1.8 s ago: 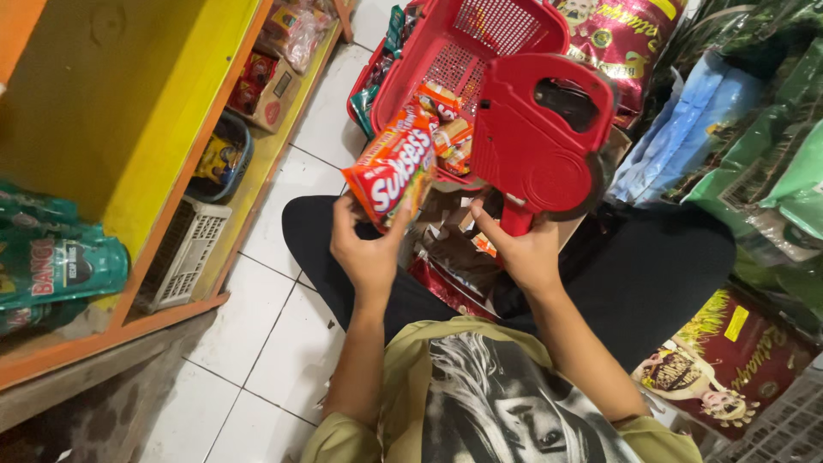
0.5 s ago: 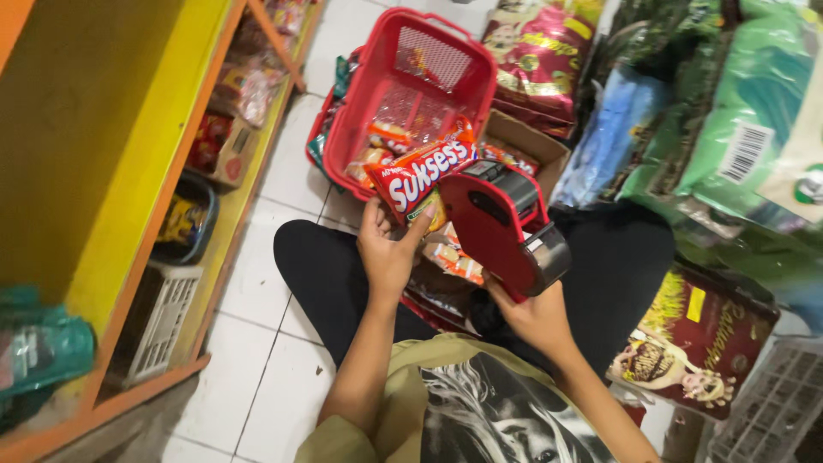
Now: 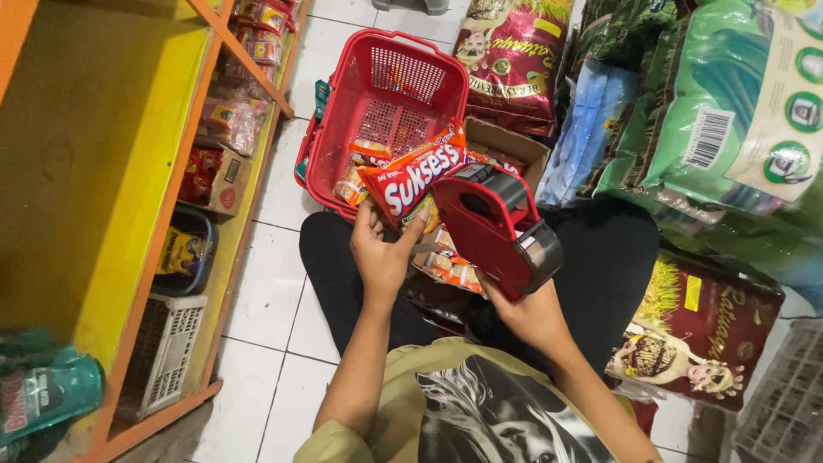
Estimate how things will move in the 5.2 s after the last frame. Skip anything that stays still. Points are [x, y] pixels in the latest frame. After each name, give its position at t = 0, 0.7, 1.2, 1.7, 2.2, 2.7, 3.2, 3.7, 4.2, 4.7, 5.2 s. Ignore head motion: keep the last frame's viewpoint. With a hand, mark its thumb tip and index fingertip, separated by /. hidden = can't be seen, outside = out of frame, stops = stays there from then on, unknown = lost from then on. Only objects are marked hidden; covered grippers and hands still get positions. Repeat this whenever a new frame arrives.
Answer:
red price label gun: [495, 231] [578, 160] [536, 178] [561, 177] [551, 139] [572, 136] [563, 138] [567, 137] [568, 134] [575, 127] [575, 142]
orange Sukses's noodle packet: [414, 180] [471, 190] [455, 194] [416, 131] [433, 116] stops
orange Sukses's noodle packet: hidden hidden hidden [451, 219] hidden hidden hidden hidden hidden [455, 212] [483, 222]
left hand: [424, 213]/[396, 193] [439, 224]/[419, 193] [450, 215]/[435, 201] [409, 168]/[400, 139] [452, 236]/[461, 225] [441, 241]/[450, 216] [446, 238]/[451, 232] [444, 232]/[453, 219] [453, 243]/[457, 224] [451, 237]/[461, 210] [446, 242]/[436, 224]
right hand: [482, 278]/[487, 258] [519, 226]/[543, 202] [492, 232]/[503, 218] [519, 223]/[516, 216] [526, 188]/[544, 194] [537, 184]/[546, 195] [533, 187]/[543, 196] [535, 184]/[540, 189] [538, 183]/[546, 194] [542, 175]/[552, 187] [545, 184]/[546, 182]

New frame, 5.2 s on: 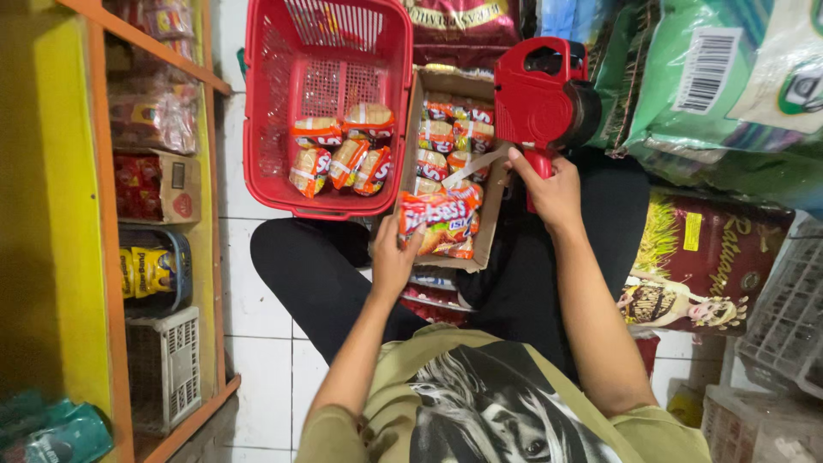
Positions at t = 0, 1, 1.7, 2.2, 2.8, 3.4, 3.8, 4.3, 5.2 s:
red price label gun: [543, 100] [544, 149] [478, 252] [472, 241] [530, 199] [491, 138] [528, 155] [522, 114] [523, 107]
orange Sukses's noodle packet: [438, 219] [448, 243] [371, 212] [367, 214] [354, 213] [419, 236] [344, 153] [348, 177] [348, 177]
orange Sukses's noodle packet: [427, 178] [427, 178] [427, 178] [427, 178] [427, 178] [427, 178] [427, 178] [434, 187] [445, 202]
left hand: [421, 229]/[408, 211] [424, 258]/[408, 220] [395, 229]/[358, 203] [390, 232]/[352, 208] [364, 236]/[330, 210] [407, 249]/[387, 229] [347, 183]/[329, 184] [447, 218]/[445, 201] [453, 215]/[435, 198]
right hand: [513, 154]/[517, 149] [504, 230]/[510, 203] [469, 303]/[472, 287] [467, 295]/[470, 276] [492, 273]/[511, 246] [457, 225]/[483, 186] [499, 210]/[505, 208] [502, 171]/[505, 172] [504, 161]/[502, 162]

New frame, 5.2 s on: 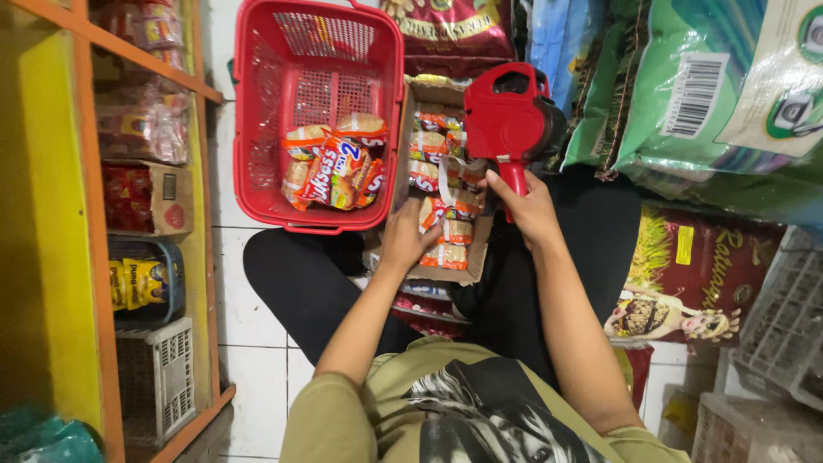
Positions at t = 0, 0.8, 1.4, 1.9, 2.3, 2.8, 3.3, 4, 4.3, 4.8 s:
red price label gun: [511, 121] [443, 271] [444, 277] [523, 202] [461, 169] [496, 164] [510, 140] [520, 139] [521, 131] [517, 209]
orange Sukses's noodle packet: [431, 215] [356, 238] [354, 245] [381, 263] [401, 262] [347, 146] [344, 102] stops
orange Sukses's noodle packet: [423, 176] [423, 176] [423, 176] [423, 176] [423, 176] [423, 176] [423, 176] [431, 187] [434, 198] [350, 209]
left hand: [440, 226]/[421, 208] [359, 247]/[344, 237] [351, 252]/[339, 240] [363, 266]/[348, 249] [379, 267]/[362, 247] [335, 153]/[305, 155] [399, 183]/[398, 169] [435, 200]/[425, 181] [438, 211]/[417, 194] [332, 232]/[331, 223]
right hand: [490, 176]/[489, 176] [446, 327]/[451, 308] [446, 336]/[449, 315] [462, 292]/[506, 255] [440, 251]/[461, 222] [479, 206]/[479, 213] [487, 188]/[484, 191] [497, 186]/[494, 189] [493, 189]/[493, 191] [488, 276]/[500, 252]

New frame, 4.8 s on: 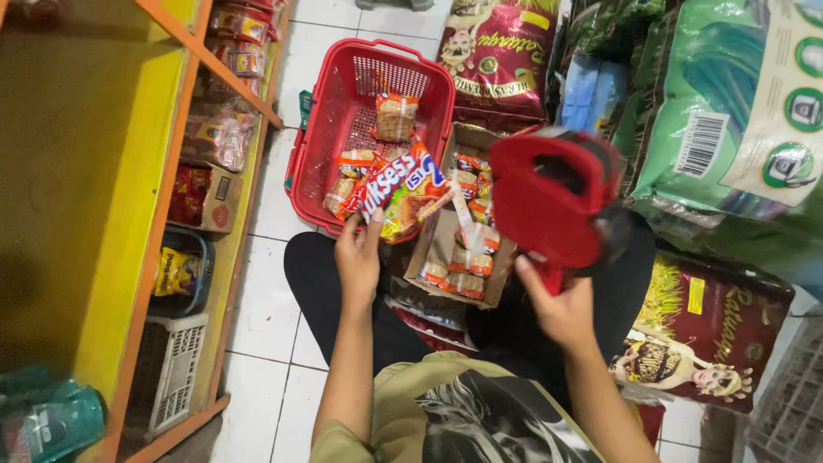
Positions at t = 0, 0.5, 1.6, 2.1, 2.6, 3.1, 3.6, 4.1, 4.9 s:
red price label gun: [556, 203] [487, 243] [528, 158] [519, 197] [533, 158] [545, 152] [541, 144] [530, 207] [494, 247]
orange Sukses's noodle packet: [403, 190] [424, 194] [465, 231] [402, 187] [401, 125] stops
orange Sukses's noodle packet: [464, 184] [464, 184] [464, 184] [464, 184] [464, 184] [463, 183] [469, 183] [438, 194] [431, 199]
left hand: [378, 215]/[376, 209] [403, 224]/[394, 209] [432, 252]/[427, 232] [379, 203]/[388, 208] [443, 191]/[436, 179] [457, 185]/[458, 165] [467, 206]/[455, 182] [427, 220]/[419, 211] [423, 230]/[413, 218]
right hand: [524, 263]/[535, 243] [483, 301]/[485, 287] [475, 246]/[523, 196] [502, 236]/[509, 242] [527, 206]/[534, 207] [539, 197]/[538, 203] [533, 191]/[532, 191] [520, 262]/[526, 249] [496, 303]/[500, 290]

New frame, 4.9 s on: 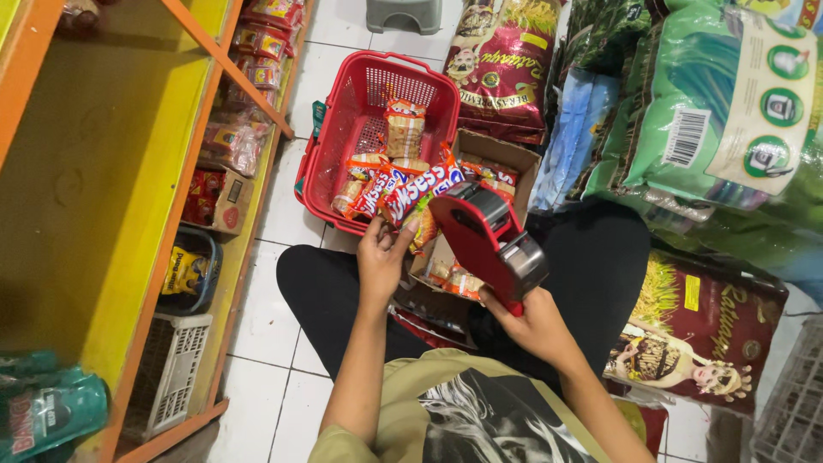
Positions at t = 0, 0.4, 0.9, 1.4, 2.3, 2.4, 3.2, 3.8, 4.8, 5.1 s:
red price label gun: [486, 242] [570, 213] [512, 161] [536, 172] [559, 130] [557, 127] [549, 134] [507, 240] [561, 153] [533, 165]
orange Sukses's noodle packet: [424, 195] [433, 193] [460, 234] [392, 163] [410, 154] stops
orange Sukses's noodle packet: [462, 163] [462, 163] [462, 163] [462, 163] [464, 167] [463, 170] [471, 213] [443, 193] [466, 212] [455, 217]
left hand: [414, 224]/[405, 213] [415, 222]/[406, 210] [440, 257]/[433, 236] [394, 186]/[384, 184] [461, 169]/[464, 148] [461, 172]/[463, 154] [449, 222]/[442, 218] [426, 223]/[412, 200] [439, 241]/[427, 214] [427, 237]/[418, 221]
right hand: [487, 298]/[492, 285] [516, 281]/[539, 256] [480, 231]/[509, 207] [516, 214]/[519, 221] [543, 172]/[549, 172] [543, 169]/[548, 168] [532, 179]/[541, 182] [507, 293]/[508, 278] [501, 236]/[543, 213] [509, 217]/[517, 210]

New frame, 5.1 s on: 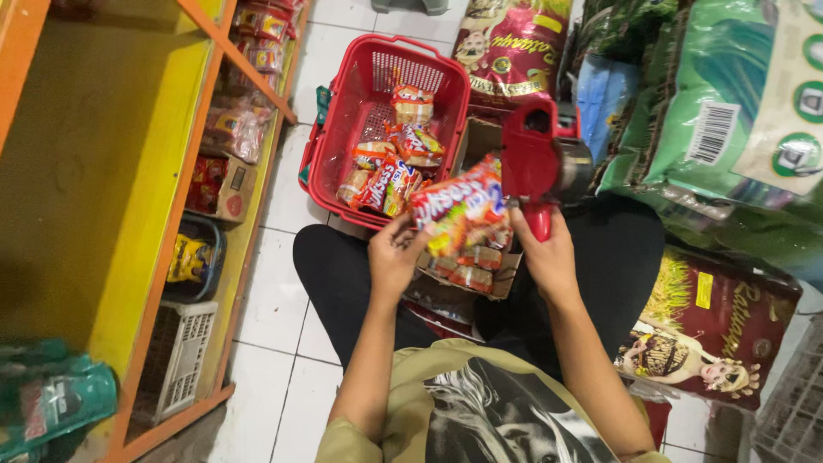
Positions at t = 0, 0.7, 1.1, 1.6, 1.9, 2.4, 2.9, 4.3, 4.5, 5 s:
red price label gun: [543, 157] [566, 144] [559, 134] [566, 134] [560, 132] [535, 146] [550, 166] [515, 217] [511, 220] [509, 221]
orange Sukses's noodle packet: [459, 210] [363, 154] stops
orange Sukses's noodle packet: [496, 169] [496, 169] [496, 169] [498, 179] [489, 177] [487, 186] [508, 226] [444, 172] stops
left hand: [430, 229]/[420, 213] [428, 187]/[415, 171] [476, 177]/[482, 164] [476, 184]/[483, 174] [467, 191]/[472, 177] [461, 198]/[455, 192] [450, 231]/[456, 209] [441, 206]/[406, 187] stops
right hand: [516, 210]/[524, 204] [545, 190]/[542, 191] [542, 172]/[551, 182] [547, 170]/[555, 183] [542, 169]/[548, 182] [526, 189]/[535, 189] [553, 231]/[535, 216] [511, 279]/[514, 262] stops

